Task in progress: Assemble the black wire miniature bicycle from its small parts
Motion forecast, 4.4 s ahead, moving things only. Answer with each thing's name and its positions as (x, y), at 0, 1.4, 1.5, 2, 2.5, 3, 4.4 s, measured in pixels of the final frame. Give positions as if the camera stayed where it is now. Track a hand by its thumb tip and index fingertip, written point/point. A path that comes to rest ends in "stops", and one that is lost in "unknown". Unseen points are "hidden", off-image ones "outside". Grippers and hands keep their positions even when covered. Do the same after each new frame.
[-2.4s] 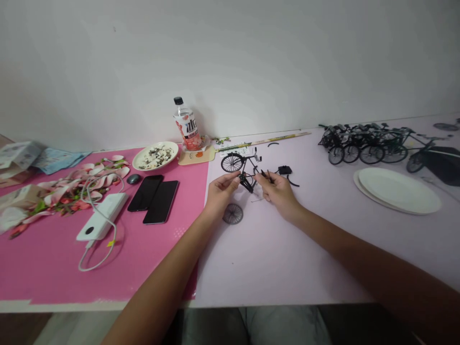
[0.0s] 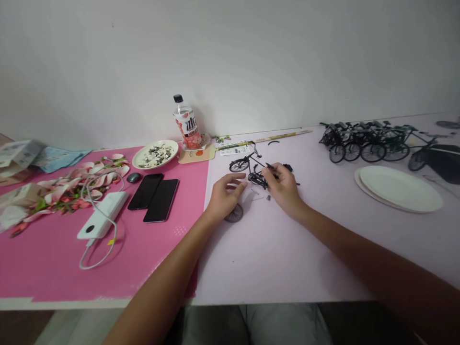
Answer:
black miniature bicycle frame with front wheel: (252, 170) (251, 177) (250, 177) (240, 184) (235, 182) (248, 187) (260, 193)
left hand: (247, 183)/(247, 178) (233, 170)/(223, 166) (234, 170)/(227, 166) (240, 173)/(237, 175) (237, 172)/(233, 172) (257, 186)/(246, 185) (265, 198)/(271, 190)
right hand: (262, 168)/(267, 176) (261, 176)/(263, 183) (262, 176)/(262, 183) (252, 188)/(257, 196) (266, 171)/(260, 186) (264, 173)/(266, 186) (265, 173)/(270, 187)

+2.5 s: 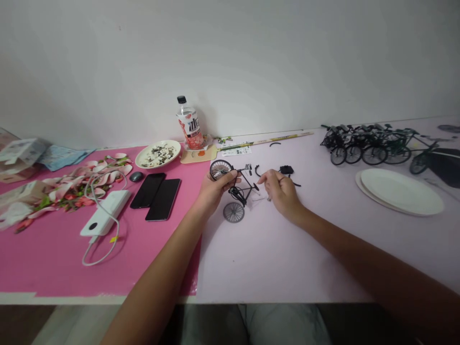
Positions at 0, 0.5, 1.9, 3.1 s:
black miniature bicycle frame with front wheel: (236, 182) (249, 187) (261, 193) (252, 190)
left hand: (238, 173)/(234, 173) (258, 186)/(247, 185) (266, 198)/(271, 190) (246, 197)/(261, 183)
right hand: (267, 172)/(260, 186) (265, 174)/(267, 186) (266, 174)/(270, 188) (327, 138)/(316, 153)

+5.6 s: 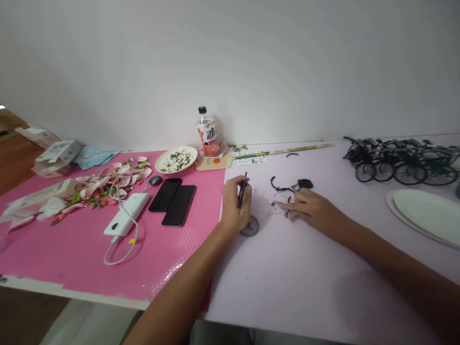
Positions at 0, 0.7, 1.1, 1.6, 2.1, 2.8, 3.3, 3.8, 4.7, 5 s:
black miniature bicycle frame with front wheel: hidden (267, 204) (292, 221) (293, 219) (292, 217) (293, 219) (293, 220) (293, 218) (280, 208) (275, 206)
right hand: (289, 210)/(281, 208) (296, 197)/(289, 198) (305, 197)/(297, 198) (301, 197)/(295, 198) (303, 195)/(293, 197) (305, 198)/(297, 203) (304, 199)/(296, 204) (305, 197)/(291, 196) (286, 206)/(292, 213) (289, 204)/(293, 212)

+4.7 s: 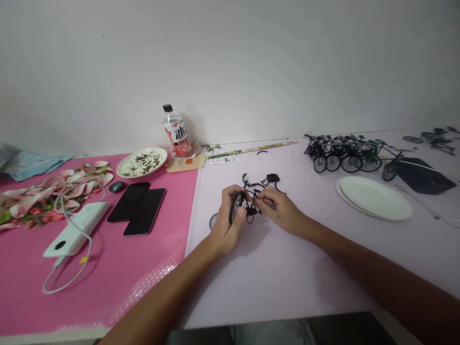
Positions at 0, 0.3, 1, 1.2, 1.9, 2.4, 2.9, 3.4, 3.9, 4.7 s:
left hand: (241, 208)/(246, 193) (233, 195)/(232, 178) (237, 199)/(234, 180) (231, 192)/(239, 182) (232, 205)/(239, 182) (235, 205)/(239, 181) (236, 185)/(244, 187) (242, 190)/(244, 189) (245, 195)/(244, 192) (240, 195)/(241, 193)
right hand: (254, 201)/(260, 208) (256, 199)/(261, 206) (255, 204)/(262, 211) (254, 203)/(262, 212) (254, 206)/(260, 212) (254, 206)/(259, 212) (260, 196)/(267, 202) (263, 196)/(269, 199) (260, 198)/(265, 205) (255, 202)/(263, 208)

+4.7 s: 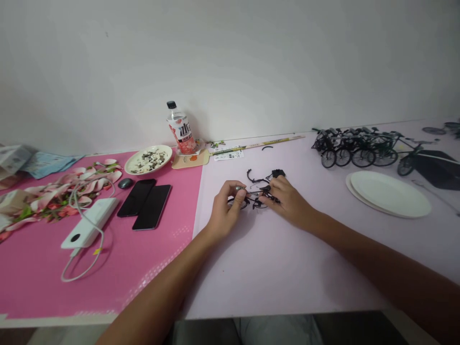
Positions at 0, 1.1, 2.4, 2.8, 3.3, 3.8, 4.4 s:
black miniature bicycle frame with front wheel: (254, 197) (252, 198) (251, 197) (243, 185) (229, 175) (237, 182) (245, 188)
left hand: (245, 190)/(245, 189) (246, 187)/(245, 189) (252, 196)/(248, 193) (236, 182)/(233, 187) (225, 179)/(221, 181) (232, 185)/(230, 187) (246, 195)/(247, 191)
right hand: (260, 198)/(268, 203) (260, 198)/(266, 203) (261, 197)/(264, 200) (265, 190)/(267, 187) (261, 197)/(267, 198) (261, 194)/(265, 197) (255, 193)/(259, 198)

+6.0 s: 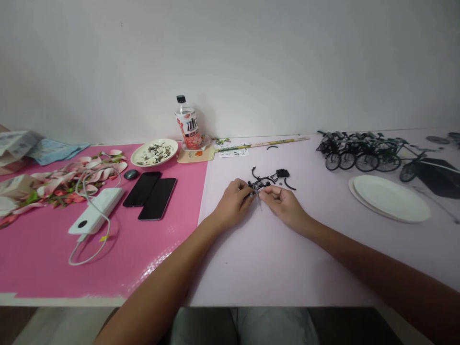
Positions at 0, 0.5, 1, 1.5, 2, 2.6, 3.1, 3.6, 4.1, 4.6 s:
black miniature bicycle frame with front wheel: (252, 187) (254, 191) (251, 191) (255, 195) (256, 197) stops
left hand: (252, 196)/(257, 199) (259, 196)/(251, 206) (247, 184)/(245, 199) (250, 188)/(247, 203) (248, 186)/(251, 199) (253, 184)/(252, 203) (264, 196)/(259, 204) (262, 196)/(261, 206) (260, 194)/(256, 202) (261, 197)/(259, 199)
right hand: (260, 193)/(259, 198) (257, 199)/(257, 202) (264, 197)/(264, 181) (262, 197)/(260, 194) (262, 197)/(268, 200) (258, 200)/(255, 199) (267, 193)/(261, 193) stops

